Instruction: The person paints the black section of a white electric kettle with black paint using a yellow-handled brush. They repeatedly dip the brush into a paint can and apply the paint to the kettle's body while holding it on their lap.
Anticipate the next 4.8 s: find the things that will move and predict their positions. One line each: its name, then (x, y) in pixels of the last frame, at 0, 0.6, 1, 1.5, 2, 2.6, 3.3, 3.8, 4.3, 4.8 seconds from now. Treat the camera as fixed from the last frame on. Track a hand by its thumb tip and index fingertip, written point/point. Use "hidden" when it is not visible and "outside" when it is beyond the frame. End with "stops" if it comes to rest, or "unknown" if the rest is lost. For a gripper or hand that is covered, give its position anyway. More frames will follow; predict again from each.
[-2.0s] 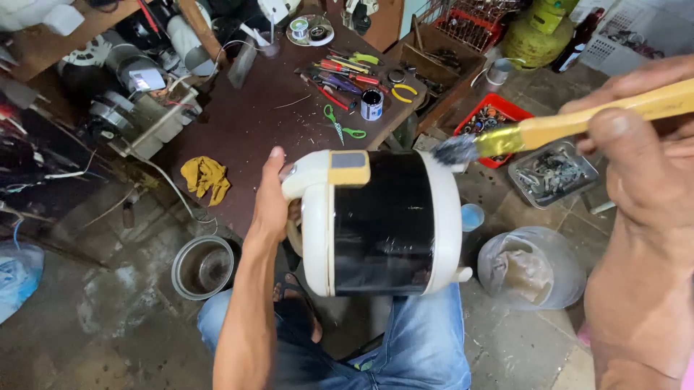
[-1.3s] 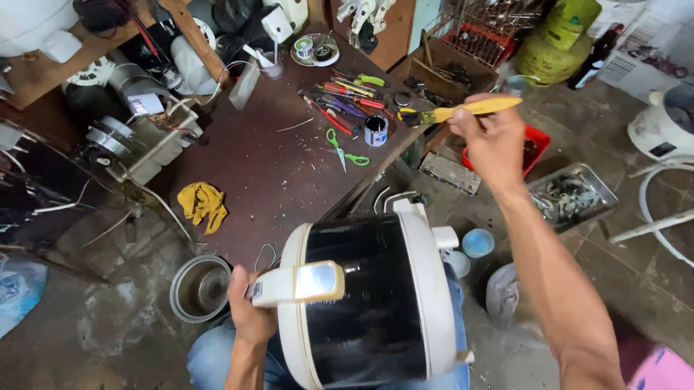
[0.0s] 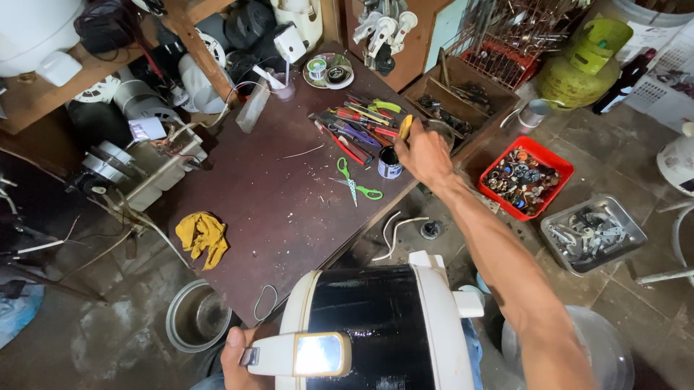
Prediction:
white and black electric kettle: (371, 331) (372, 333) (376, 336) (389, 353) (393, 370) (395, 373) (393, 365) (391, 364) (390, 360) (391, 352)
yellow-handled paintbrush: (404, 130) (415, 132) (438, 129) (494, 146) outside (514, 364) outside outside outside outside
left hand: (237, 328)/(268, 357) (240, 321)/(282, 334) (247, 303)/(271, 337) (267, 268)/(299, 304) (282, 263)/(291, 318) (280, 260)/(299, 318) (285, 253)/(294, 309) (283, 252)/(292, 308) (282, 252)/(291, 309) (284, 248)/(300, 303)
right hand: (399, 143)/(403, 139) (408, 133)/(417, 132) (436, 126)/(443, 125) (519, 135)/(513, 144) outside (504, 374)/(500, 360) outside outside outside outside

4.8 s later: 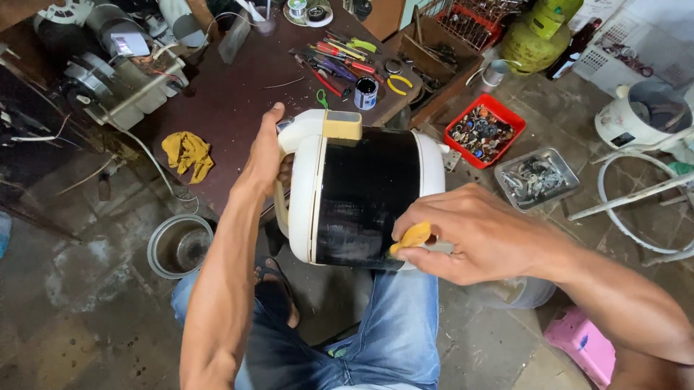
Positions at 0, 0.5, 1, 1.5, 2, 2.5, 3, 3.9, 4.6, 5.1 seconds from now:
yellow-handled paintbrush: (410, 238) (481, 146) (390, 289) (391, 292) (421, 237) (364, 282) (373, 298) (351, 310) (425, 314) (370, 325)
right hand: (398, 255)/(401, 238) (461, 160)/(464, 146) (380, 292)/(386, 280) (378, 304)/(382, 285) (399, 247)/(407, 225) (352, 291)/(361, 278) (356, 308)/(364, 294) (338, 318)/(348, 306) (398, 306)/(414, 303) (350, 333)/(370, 323)

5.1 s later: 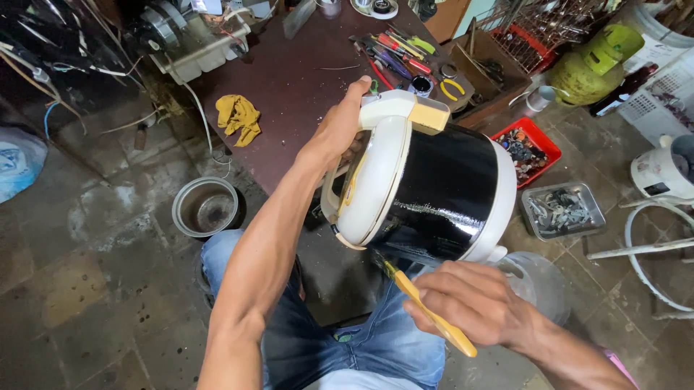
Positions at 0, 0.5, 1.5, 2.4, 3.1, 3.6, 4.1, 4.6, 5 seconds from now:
white and black electric kettle: (423, 184) (424, 183) (425, 183) (425, 183) (425, 185) (426, 184) (424, 187) (410, 196) (404, 195)
yellow-handled paintbrush: (423, 302) (424, 294) (438, 292) (449, 285) (493, 289) (465, 260) (575, 237) (582, 237) (548, 231)
left hand: (367, 78)/(362, 124) (366, 80)/(365, 124) (368, 77)/(367, 124) (370, 79)/(366, 124) (371, 78)/(370, 123) (371, 79)/(371, 125) (367, 79)/(367, 125) (346, 95)/(350, 133) (329, 105)/(342, 138)
right hand: (402, 307)/(423, 300) (402, 296)/(430, 291) (413, 290)/(438, 281) (426, 285)/(451, 276) (463, 281)/(491, 277) (446, 266)/(460, 251) (570, 236)/(608, 238) (589, 256)/(595, 255) (545, 255)/(558, 246)

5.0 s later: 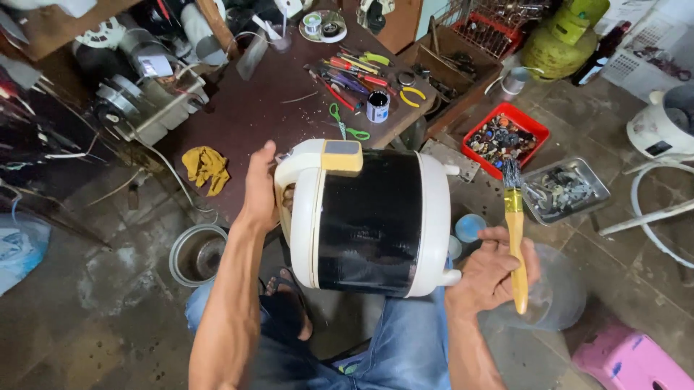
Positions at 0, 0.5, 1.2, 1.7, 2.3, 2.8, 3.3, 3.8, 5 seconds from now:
white and black electric kettle: (367, 220) (366, 218) (368, 212) (375, 204) (379, 212) (372, 212) stops
yellow-handled paintbrush: (515, 233) (537, 197) (553, 184) (553, 168) (573, 175) (583, 166) (467, 183) (494, 156) (457, 196)
left hand: (271, 147)/(293, 176) (281, 146)/(298, 167) (297, 121)/(307, 150) (312, 111)/(319, 141) (329, 108)/(310, 127) (334, 108)/(338, 141) (342, 107)/(342, 145) (341, 107)/(342, 145) (344, 108)/(346, 135)
right hand: (517, 259)/(528, 248) (548, 241)/(559, 216) (566, 230)/(575, 201) (569, 206)/(576, 184) (587, 218)/(594, 185) (620, 195)/(605, 171) (470, 185)/(450, 191) (492, 162)/(470, 156) (460, 209)/(437, 221)

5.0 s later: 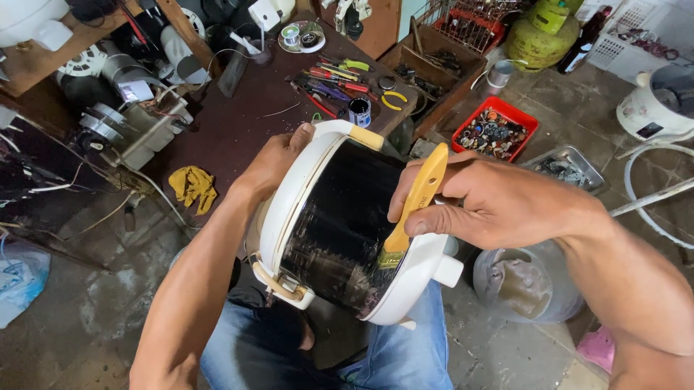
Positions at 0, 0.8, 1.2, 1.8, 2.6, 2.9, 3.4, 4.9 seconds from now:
white and black electric kettle: (349, 224) (350, 225) (347, 225) (347, 227) (346, 229) (346, 229) (345, 230) (330, 223)
yellow-handled paintbrush: (412, 211) (426, 191) (430, 182) (434, 170) (440, 155) (442, 149) (470, 114) (363, 79)
left hand: (311, 124)/(320, 148) (312, 122)/(322, 151) (311, 123)/(322, 149) (310, 125)/(320, 146) (309, 126)/(322, 151) (308, 126)/(321, 147) (305, 127)/(313, 144) (268, 160)/(287, 192)
right hand: (412, 225)/(397, 237) (426, 204)/(405, 213) (428, 193)/(408, 202) (438, 182)/(415, 190) (446, 160)/(418, 159) (450, 151)/(423, 150) (477, 115)/(454, 112) (356, 84)/(367, 94)

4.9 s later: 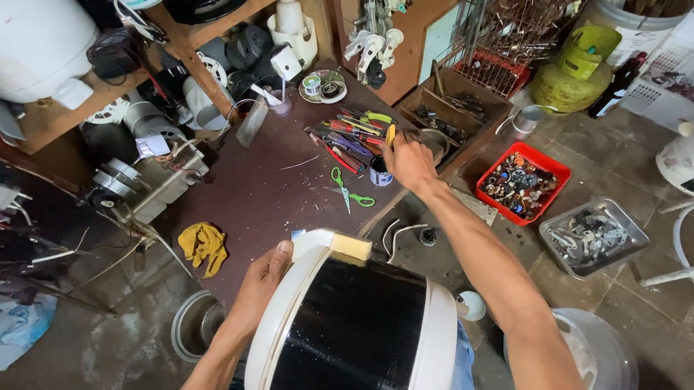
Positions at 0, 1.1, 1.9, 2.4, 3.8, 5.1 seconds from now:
white and black electric kettle: (352, 320) (353, 324) (367, 332) (374, 326) (370, 336) (378, 317)
yellow-handled paintbrush: (389, 141) (407, 137) (491, 254) (465, 370) (528, 203) (499, 381)
left hand: (285, 246)/(304, 276) (292, 239)/(310, 259) (304, 228)/(313, 254) (309, 225)/(313, 264) (306, 232)/(315, 243) (317, 220)/(316, 253)
right hand: (382, 145)/(394, 156) (397, 136)/(409, 140) (499, 230)/(489, 237) (459, 379)/(450, 362) (534, 186)/(517, 191) outside/(463, 370)

